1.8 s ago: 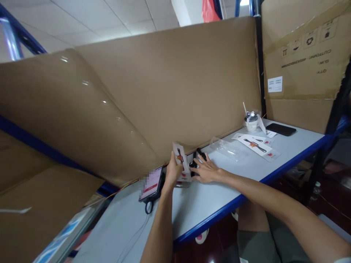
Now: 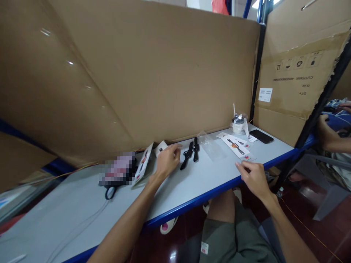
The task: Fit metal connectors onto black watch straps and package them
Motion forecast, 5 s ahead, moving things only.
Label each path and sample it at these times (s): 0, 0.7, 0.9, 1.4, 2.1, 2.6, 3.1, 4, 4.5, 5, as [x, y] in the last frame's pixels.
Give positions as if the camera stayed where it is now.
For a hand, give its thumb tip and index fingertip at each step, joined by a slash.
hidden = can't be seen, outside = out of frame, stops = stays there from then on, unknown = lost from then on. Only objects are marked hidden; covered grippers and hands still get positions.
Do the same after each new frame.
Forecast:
black two-handled tool: [187, 156] [187, 156] [186, 155] [188, 154] [189, 151] [186, 149] [186, 149] [192, 151] [193, 145] [188, 134]
clear plastic blister shell: [212, 148] [212, 148] [210, 145] [216, 141] [213, 140] [215, 127] [195, 147] [175, 144] [178, 145] [181, 145]
left hand: [178, 150]/[182, 148] [180, 152]/[180, 156] [183, 151]/[184, 155] [188, 149]/[188, 145] [189, 151]/[191, 148] [188, 147]/[191, 146] [190, 142]/[197, 141] [176, 143]/[176, 139] [179, 144]/[179, 140] [177, 142]/[181, 140]
right hand: [236, 163]/[246, 177] [210, 137]/[218, 140] [203, 140]/[211, 142] [215, 133]/[219, 137] [215, 135]/[218, 138] [212, 123]/[215, 130] [192, 141]/[201, 146] [194, 159]/[199, 154] [200, 153]/[203, 155] [199, 143]/[200, 145]

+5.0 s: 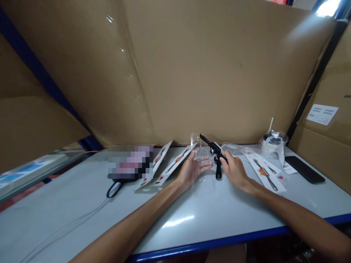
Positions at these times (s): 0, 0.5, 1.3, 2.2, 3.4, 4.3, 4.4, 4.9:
black two-handled tool: [213, 148] [207, 164] [202, 163] [199, 161] hidden [196, 160] stops
clear plastic blister shell: [201, 156] [205, 163] [204, 161] [199, 159] hidden [199, 159] stops
white printed backing card: [265, 173] [265, 173] [265, 173] [268, 176] [232, 200] [205, 231] [206, 229] [208, 229]
left hand: [197, 150]/[201, 148] [204, 154]/[211, 157] [199, 155]/[210, 154] [193, 152]/[205, 153] unknown
right hand: [222, 158]/[221, 160] [207, 178]/[211, 168] [217, 162]/[215, 160] [255, 174]/[264, 170] [227, 176]/[224, 174] [214, 210]/[221, 223] stops

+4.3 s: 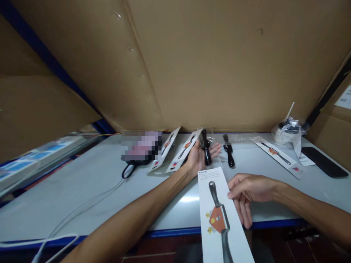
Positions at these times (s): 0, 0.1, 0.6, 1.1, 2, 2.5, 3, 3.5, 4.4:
black two-handled tool: [206, 147] [206, 147] [206, 147] [207, 148] [206, 144] [205, 137] [202, 134] hidden hidden
clear plastic blister shell: [208, 145] [208, 145] [207, 146] [207, 146] [208, 142] [208, 136] [205, 131] [215, 157] [216, 152]
white printed backing card: [222, 223] [223, 222] [224, 220] [224, 219] [216, 207] [214, 188] [213, 182] [216, 161] [215, 152]
left hand: [200, 139]/[212, 138] [200, 139]/[211, 138] [200, 140]/[211, 139] [200, 141]/[212, 140] [199, 138]/[213, 139] [200, 138]/[218, 141] [198, 136]/[215, 139] [208, 140]/[224, 145] [209, 139]/[221, 143]
right hand: [227, 199]/[234, 211] [227, 197]/[233, 210] [228, 198]/[231, 209] [227, 198]/[229, 206] [227, 223]/[238, 238] [219, 194]/[227, 210] [219, 211]/[234, 231] [218, 179]/[229, 196] [220, 184]/[225, 188]

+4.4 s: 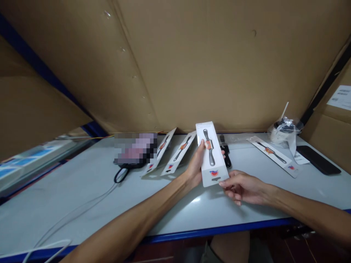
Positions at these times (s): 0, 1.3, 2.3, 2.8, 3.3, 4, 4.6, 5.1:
black two-handled tool: [225, 151] [225, 151] [225, 151] [225, 151] [225, 151] [225, 151] [226, 144] [221, 146]
clear plastic blister shell: [211, 153] [211, 158] [187, 154] stops
clear plastic blister shell: [235, 139] [235, 139] [238, 140] [236, 132] [237, 133] [210, 154] [209, 157] [209, 162]
white printed backing card: [211, 153] [211, 158] [186, 153] stops
left hand: [205, 140]/[217, 144] [213, 143]/[214, 134] [232, 168]/[225, 177] [231, 169]/[235, 171] [217, 152]/[206, 139] [211, 145]/[210, 136] [204, 144]/[205, 139] [210, 147]/[215, 142]
right hand: [216, 186]/[222, 189] [210, 166]/[212, 175] [241, 145]/[236, 139] [246, 131]/[242, 131] [246, 133]/[240, 133] [229, 143]/[224, 139] [232, 152]/[232, 156] [235, 138]/[238, 143]

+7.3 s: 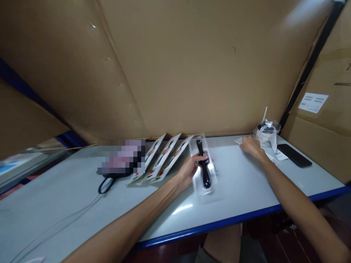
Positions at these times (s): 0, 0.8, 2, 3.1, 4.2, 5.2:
black two-handled tool: [203, 164] [202, 162] [204, 173] [204, 183] [203, 178] [194, 191]
clear plastic blister shell: [203, 167] [200, 165] [199, 177] [197, 187] [197, 182] [194, 186]
white printed backing card: [253, 150] [254, 152] [250, 137] [260, 146] [237, 141] [209, 161]
left hand: [208, 157]/[207, 152] [194, 150]/[202, 149] [209, 155]/[219, 157] [213, 164]/[225, 172] [209, 156]/[222, 157] [207, 152]/[218, 160]
right hand: [244, 145]/[244, 144] [244, 149]/[247, 146] [240, 131]/[241, 134] [244, 141]/[244, 149] [248, 127]/[249, 126] [225, 138]/[230, 136]

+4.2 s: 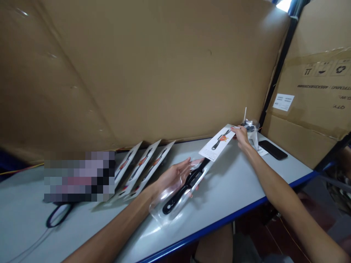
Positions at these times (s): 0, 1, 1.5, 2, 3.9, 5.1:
black two-handled tool: [188, 184] [178, 200] hidden hidden hidden hidden
clear plastic blister shell: [181, 190] [179, 195] [184, 183] [185, 182] [188, 182] [205, 159]
white printed backing card: [219, 142] [198, 164] [189, 175] [189, 176] [190, 179] [205, 157]
left hand: [192, 160]/[206, 160] [190, 157]/[203, 164] [189, 156]/[200, 165] stops
right hand: [231, 127]/[232, 126] [208, 140]/[213, 137] [204, 143]/[206, 143] [203, 146]/[206, 144] [203, 146]/[207, 146] [210, 145]/[212, 149]

